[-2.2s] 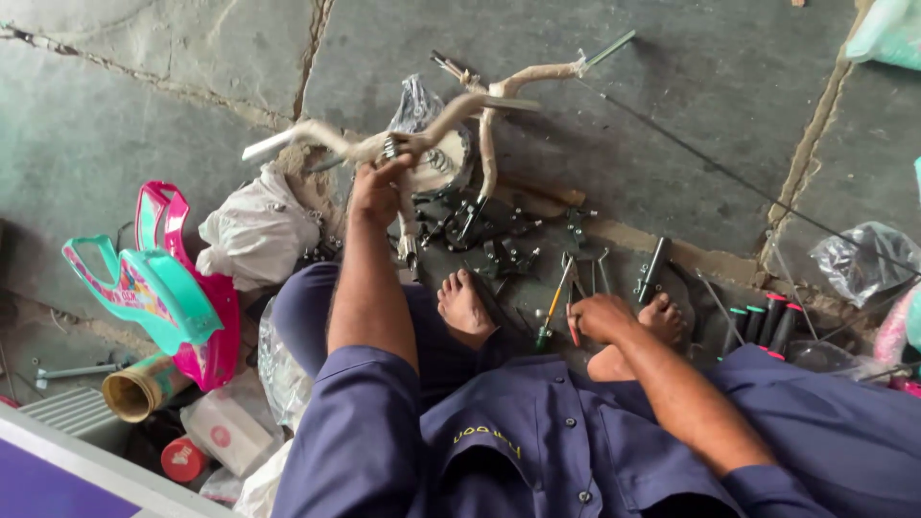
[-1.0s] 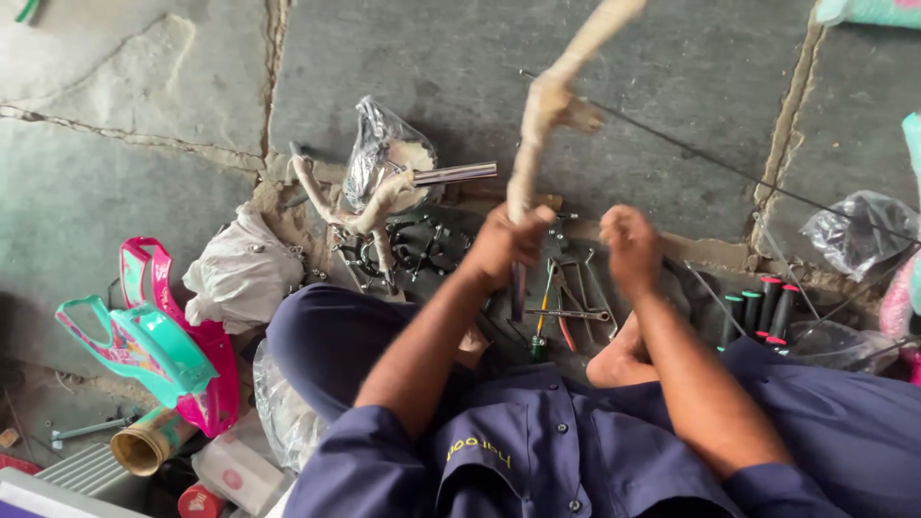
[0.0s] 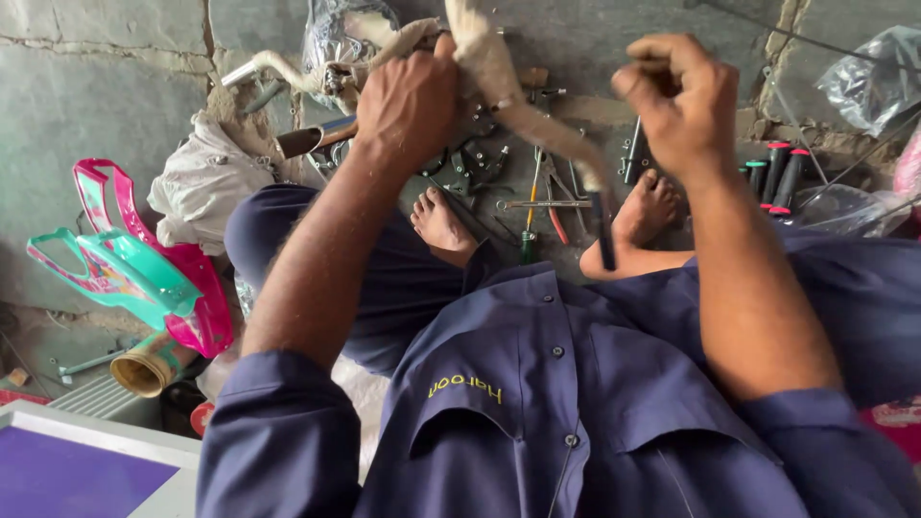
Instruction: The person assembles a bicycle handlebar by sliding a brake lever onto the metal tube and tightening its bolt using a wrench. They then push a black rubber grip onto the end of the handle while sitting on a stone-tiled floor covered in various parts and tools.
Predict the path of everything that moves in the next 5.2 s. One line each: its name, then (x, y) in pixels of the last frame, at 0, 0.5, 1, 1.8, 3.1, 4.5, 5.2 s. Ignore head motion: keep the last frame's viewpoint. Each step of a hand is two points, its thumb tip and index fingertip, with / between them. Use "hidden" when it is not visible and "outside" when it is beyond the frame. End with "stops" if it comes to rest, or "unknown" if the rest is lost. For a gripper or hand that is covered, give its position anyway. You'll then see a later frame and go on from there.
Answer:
wrapped chrome bicycle handlebar: (482, 65) (468, 137) (449, 127) (463, 98) (535, 153) (541, 166) (539, 173)
green-handled screwdriver with yellow shaft: (532, 201) (532, 201) (532, 201) (634, 140) (635, 191) (608, 189) (593, 221)
long steel ring wrench: (547, 204) (542, 211) (545, 204) (570, 192) (570, 192) hidden hidden
left hand: (457, 86)/(442, 62) (444, 155)/(460, 111) (432, 144)/(436, 117) (476, 140)/(456, 116) (520, 129)/(522, 152) (532, 137)/(547, 175) (552, 169)/(554, 164)
right hand: (627, 80)/(637, 58) (520, 210)/(525, 196) (529, 196)/(531, 187) (696, 102)/(678, 112) (564, 156)/(571, 158) (530, 186)/(569, 202) (532, 206)/(562, 198)

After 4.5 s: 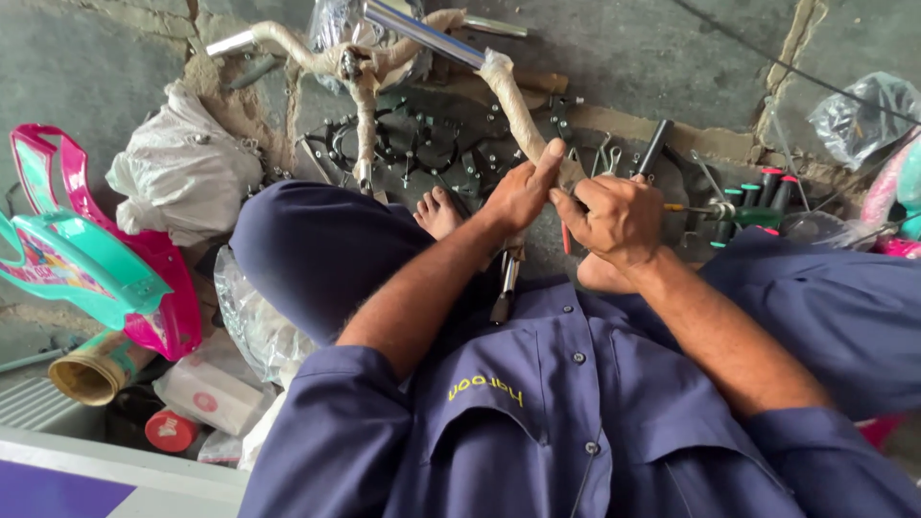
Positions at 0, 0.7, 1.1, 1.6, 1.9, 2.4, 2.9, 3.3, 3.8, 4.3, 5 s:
wrapped chrome bicycle handlebar: (564, 176) (566, 182) (557, 171) (552, 170) (553, 166) (557, 176) (553, 173) (559, 180) (538, 168) (537, 171) (538, 176)
green-handled screwdriver with yellow shaft: (688, 209) (648, 238) (626, 189) (645, 197) (626, 204) (601, 214) (595, 221) (591, 227) hidden hidden (616, 204)
left hand: (555, 145)/(558, 184) (574, 179)/(568, 174) (546, 178)/(556, 158) (540, 171)/(533, 157) (540, 174)/(530, 159) (544, 189)/(535, 168) (554, 158)/(539, 158) (564, 201)/(549, 166) (533, 153)/(514, 165) (532, 148)/(518, 168) (534, 152)/(527, 173)
right hand: (555, 194)/(591, 214) (550, 214)/(579, 208) (565, 186)/(563, 169) (571, 201)/(562, 187) (568, 173)/(575, 148) (566, 149)/(561, 150) (566, 172)/(566, 155) (571, 159)/(567, 156) (547, 196)/(551, 175) (552, 194)/(556, 188) (552, 191)/(545, 159)

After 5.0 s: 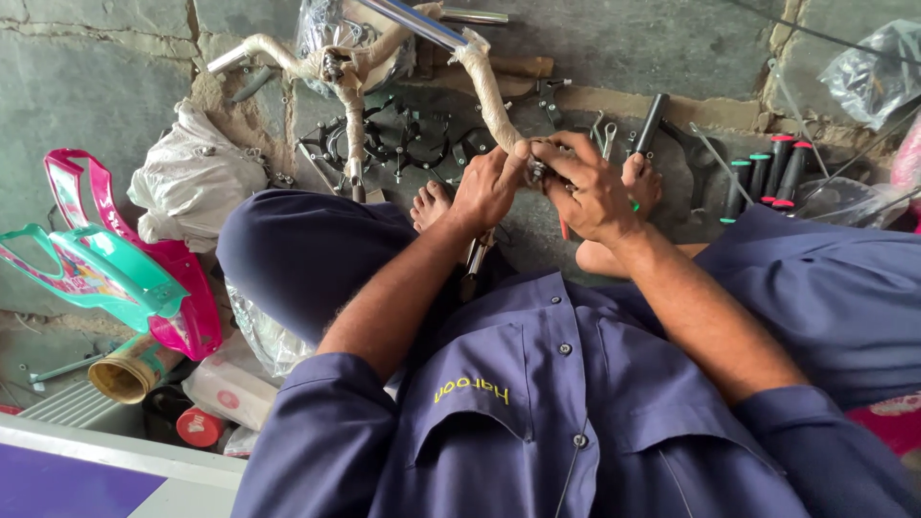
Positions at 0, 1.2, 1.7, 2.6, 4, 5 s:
wrapped chrome bicycle handlebar: (532, 165) (528, 172) (460, 100) (464, 79) (492, 69) (480, 83)
green-handled screwdriver with yellow shaft: (616, 190) hidden (631, 170) (498, 206) stops
red-handled pliers: (559, 206) (559, 206) (559, 206) (565, 159) (461, 155) (684, 35)
left hand: (525, 142)/(524, 162) (521, 138)/(525, 153) (434, 76)/(473, 87) (412, 78)/(459, 51) (463, 71)/(492, 40) (422, 59)/(499, 49)
right hand: (548, 181)/(536, 148) (525, 193)/(532, 148) (692, 95)/(672, 99) (566, 188)/(587, 154) (542, 161)/(566, 108) (642, 126)/(697, 88)

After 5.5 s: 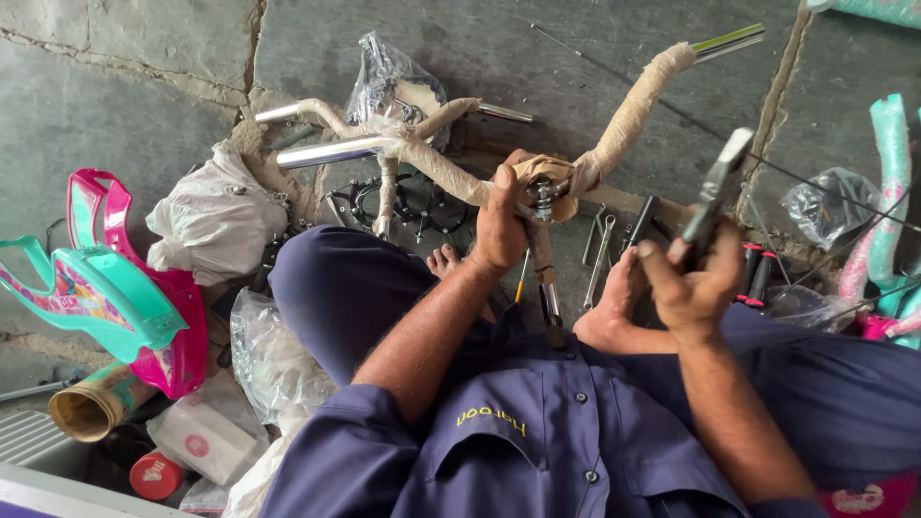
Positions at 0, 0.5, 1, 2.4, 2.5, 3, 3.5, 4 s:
wrapped chrome bicycle handlebar: (541, 190) (546, 187) (538, 190) (552, 193) (553, 186) (553, 178) (564, 163) (580, 170)
red-handled pliers: (715, 199) (618, 215) (629, 237) (629, 237) (584, 238) (546, 286) stops
left hand: (505, 168)/(559, 167) (520, 174)/(552, 163) (506, 167)/(548, 169) (548, 164)/(552, 173) (555, 168)/(558, 167) (559, 193)/(559, 164) (570, 184)/(564, 141) (584, 212)/(570, 160)
right hand: (649, 242)/(694, 216) (586, 261)/(613, 244) (596, 257)/(616, 253) (612, 273)/(627, 238) (595, 279)/(607, 236) (573, 279)/(582, 257) (665, 296)/(690, 289) (671, 283)/(697, 279)

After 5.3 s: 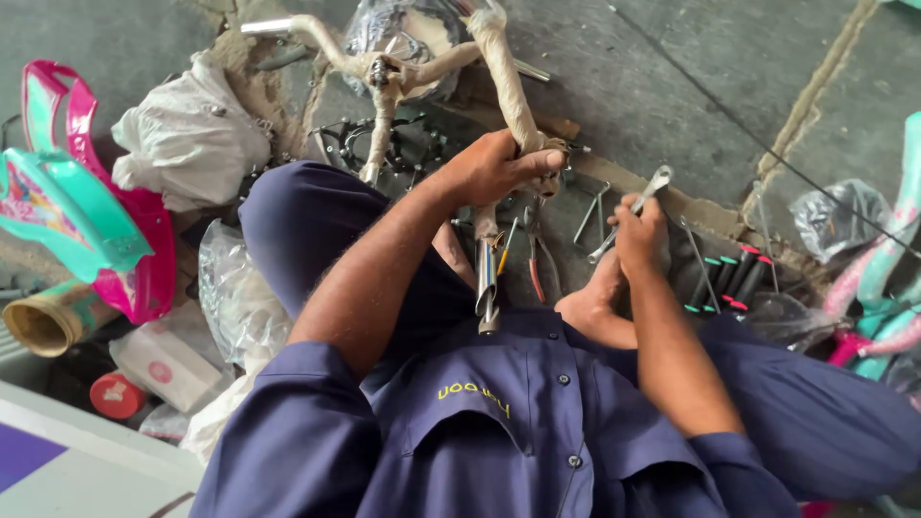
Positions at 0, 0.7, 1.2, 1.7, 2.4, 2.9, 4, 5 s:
wrapped chrome bicycle handlebar: (541, 161) (566, 172) (566, 171) (564, 163) (581, 173) (580, 173) (590, 178) (598, 184)
long steel ring wrench: (632, 213) (651, 218) (634, 222) (615, 231) (701, 174) (634, 235) (660, 214) (722, 208)
left hand: (560, 160)/(556, 160) (561, 198)/(562, 167) (565, 194)/(565, 160) (562, 189)/(552, 158) (576, 199)/(578, 141) (582, 193)/(581, 140) (589, 200)/(573, 165) (593, 207)/(590, 174)
right hand: (620, 205)/(621, 200) (594, 207)/(621, 216) (610, 232)/(631, 249) (587, 217)/(594, 203) (613, 202)/(648, 204) (601, 216)/(615, 224) (615, 204)/(649, 208) (696, 234)/(757, 237)

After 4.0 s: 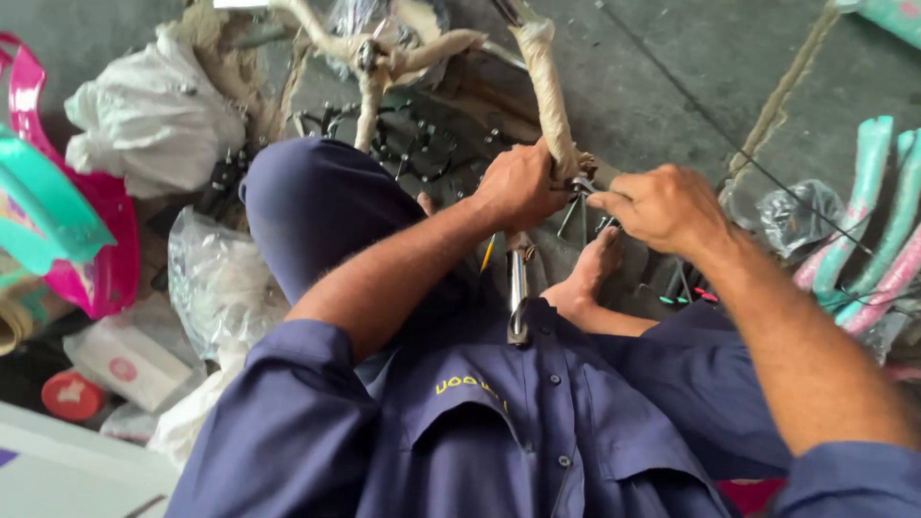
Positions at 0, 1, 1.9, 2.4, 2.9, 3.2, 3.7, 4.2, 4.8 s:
wrapped chrome bicycle handlebar: (570, 173) (577, 178) (575, 180) (576, 187) (566, 196) (568, 178) (580, 189) (565, 166) (559, 176)
long steel ring wrench: (648, 210) (715, 204) (692, 197) (699, 207) (548, 248) (605, 250) (662, 237) (568, 232) (687, 203)
left hand: (569, 194)/(553, 159) (573, 201)/(569, 169) (569, 201)/(568, 161) (573, 201)/(568, 166) (556, 211)/(555, 185) (562, 195)/(560, 169) (573, 207)/(569, 180) (558, 185)/(574, 147) (561, 199)/(550, 166)
right hand: (594, 198)/(627, 202) (672, 228)/(726, 230) (608, 206)/(640, 211) (624, 219)/(649, 215) (519, 235)/(521, 229) (571, 239)/(575, 232) (622, 226)/(634, 233) (538, 212)/(552, 211) (629, 207)/(634, 205)

